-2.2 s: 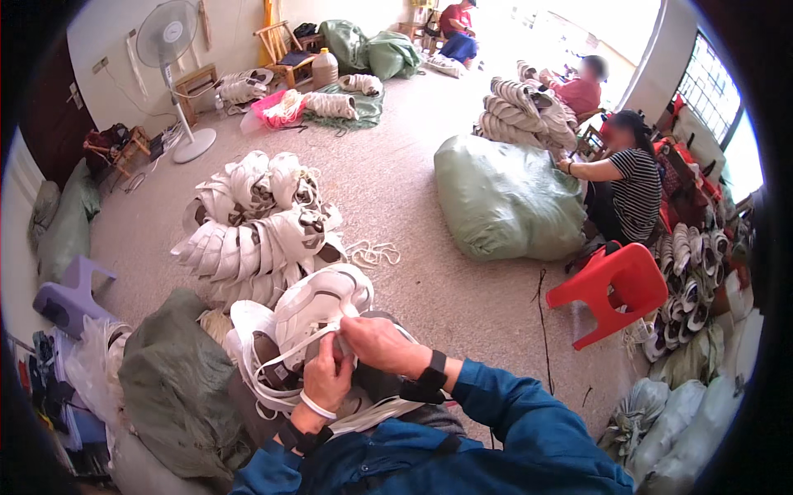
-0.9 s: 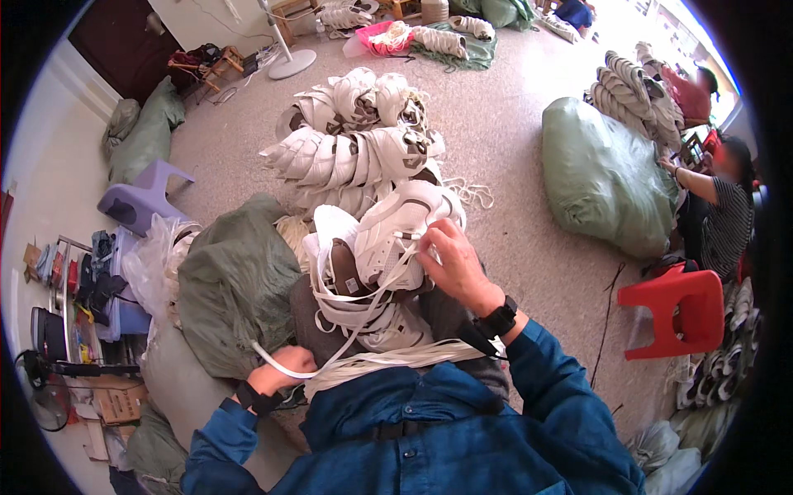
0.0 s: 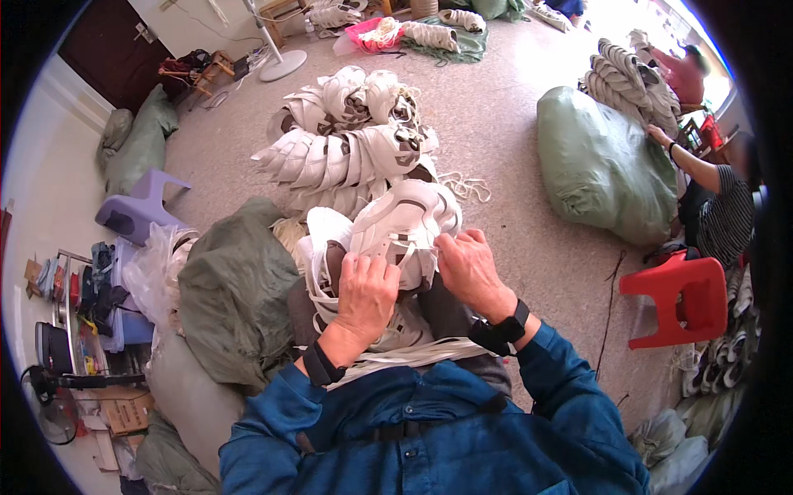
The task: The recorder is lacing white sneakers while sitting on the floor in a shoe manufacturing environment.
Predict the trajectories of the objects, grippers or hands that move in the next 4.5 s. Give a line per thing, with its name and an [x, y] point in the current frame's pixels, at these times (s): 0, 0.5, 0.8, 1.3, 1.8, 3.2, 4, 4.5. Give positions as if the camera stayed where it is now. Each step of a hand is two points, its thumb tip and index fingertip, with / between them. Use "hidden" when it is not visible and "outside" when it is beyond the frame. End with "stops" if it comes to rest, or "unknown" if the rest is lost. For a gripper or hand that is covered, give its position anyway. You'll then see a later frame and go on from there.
flat white shoelace: [406, 252] [387, 294] [380, 311] [398, 252] [391, 262] [398, 244] stops
left hand: [395, 284]/[391, 277] [355, 360]/[355, 356] [324, 417]/[316, 411] [408, 266]/[407, 250] [335, 311]/[348, 306] [381, 246]/[382, 239] [371, 260]/[369, 227] [368, 249]/[374, 232]
right hand: [442, 254]/[438, 249] [423, 264]/[428, 257] [419, 267]/[419, 248] [436, 278]/[434, 260] [437, 217]/[429, 218] [400, 262]/[389, 249] [397, 254]/[384, 238] [382, 249]/[373, 252]

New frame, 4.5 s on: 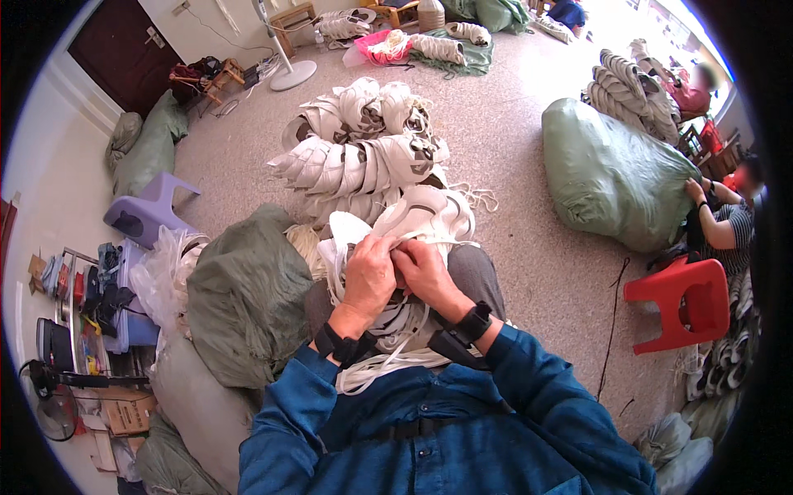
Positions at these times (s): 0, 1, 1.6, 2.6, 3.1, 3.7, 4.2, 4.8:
flat white shoelace: [416, 243] [402, 249] [459, 284] [421, 281] [422, 303] [423, 298] [417, 248] [464, 247]
left hand: [386, 251]/[392, 235] [391, 256]/[389, 247] [386, 255]/[385, 242] [391, 251]/[385, 244] [414, 258]/[412, 248] [406, 258]/[412, 246] [262, 289]/[267, 279] [437, 269]/[429, 259]
right hand: [399, 252]/[390, 255] [403, 266]/[414, 262] [556, 339]/[557, 340] [442, 316]/[451, 319] [415, 341]/[410, 335] [441, 323]/[435, 322] [571, 258]/[567, 280] [634, 210]/[627, 204]

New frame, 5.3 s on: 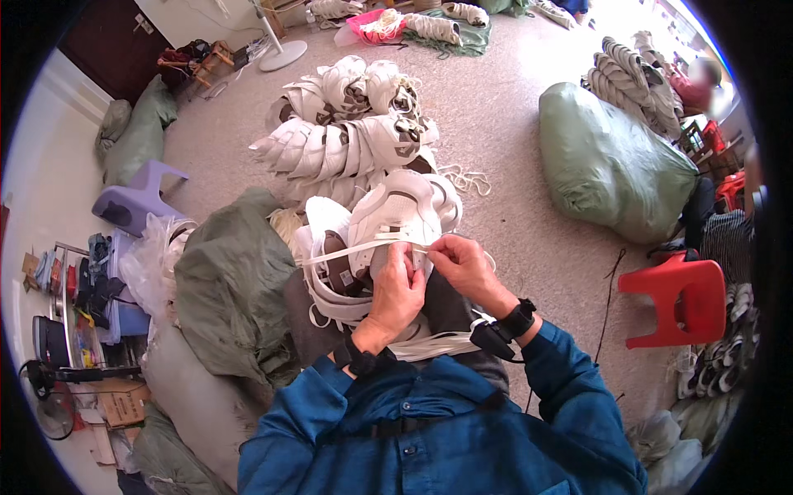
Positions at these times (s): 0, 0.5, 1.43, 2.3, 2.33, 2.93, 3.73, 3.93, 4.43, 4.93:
flat white shoelace: [409, 247] [401, 246] [393, 264] [390, 241] [390, 241] [401, 243] [395, 242] [397, 239] [396, 243] [387, 278]
left hand: [419, 269]/[410, 247] [424, 274]/[420, 251] [350, 296]/[349, 295] [382, 250]/[379, 228] [381, 250]/[379, 228] [385, 239]/[378, 223] [389, 249]/[389, 241] [394, 266]/[388, 256] [382, 278]/[381, 273] [301, 379]/[300, 372]
right hand: [431, 253]/[430, 253] [429, 260]/[434, 255] [432, 264]/[437, 240] [410, 251]/[411, 242] [410, 251]/[410, 242] [423, 254]/[423, 252] [400, 253]/[398, 265] [422, 241]/[428, 239] [416, 256]/[427, 249] [418, 263]/[422, 246]

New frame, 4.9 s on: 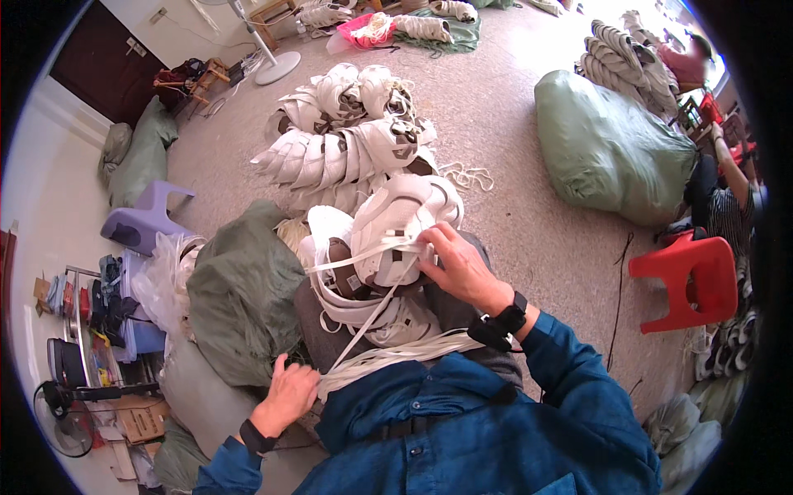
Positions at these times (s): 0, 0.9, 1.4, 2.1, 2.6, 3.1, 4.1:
flat white shoelace: [394, 280] [382, 258] [428, 237] [424, 239] [418, 239] [407, 238] [460, 248]
left hand: [315, 385]/[314, 378] [370, 284]/[378, 269] [366, 273]/[369, 263] [373, 245]/[373, 242] [380, 252]/[378, 244] [375, 263]/[369, 240] [379, 264]/[378, 243]
right hand: [423, 263]/[425, 246] [400, 261]/[391, 247] [497, 205]/[483, 210] [476, 238]/[470, 229] [390, 275]/[382, 255] [394, 249]/[383, 250] [579, 260]/[579, 262]

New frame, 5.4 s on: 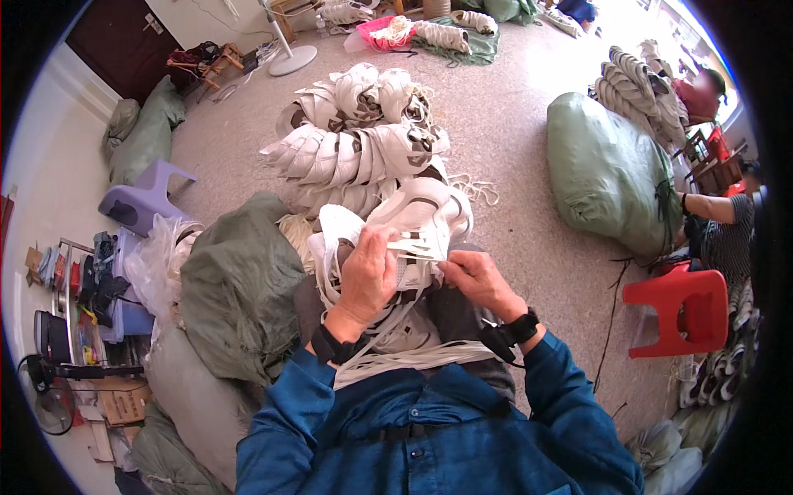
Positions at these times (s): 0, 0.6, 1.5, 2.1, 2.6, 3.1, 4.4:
white sneaker upper: [411, 230] [408, 230] [406, 229] [406, 228] [405, 236] [405, 239] [408, 246]
flat white shoelace: [421, 252] [437, 247] [415, 250] [410, 256] [450, 262] [465, 259] [426, 255]
left hand: [390, 253]/[393, 235] [398, 264]/[398, 246] [422, 274]/[418, 259] [408, 293]/[422, 287] [394, 300]/[394, 289] [406, 266]/[410, 254] [415, 275]/[419, 261]
right hand: [440, 267]/[451, 277] [503, 234]/[498, 259] [448, 261]/[445, 254] [428, 256]/[420, 249] [576, 240]/[569, 239] [611, 263]/[609, 254] [435, 275]/[436, 275]

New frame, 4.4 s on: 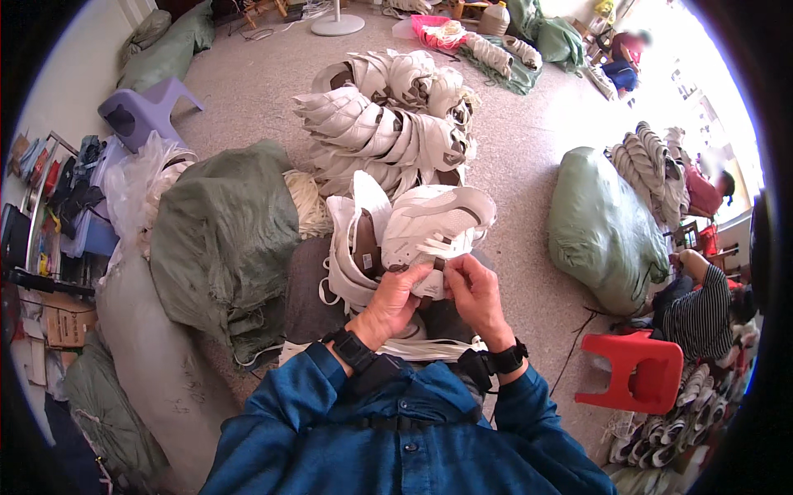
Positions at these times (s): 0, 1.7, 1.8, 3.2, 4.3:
left hand: [426, 266]/[431, 254] [431, 251]/[435, 246] [430, 247]/[435, 244] [434, 262]/[441, 267] [432, 262]/[440, 252]
right hand: [447, 271]/[447, 272] [464, 237]/[459, 223] [459, 244]/[457, 230] [441, 262]/[433, 284] [442, 263]/[447, 265]

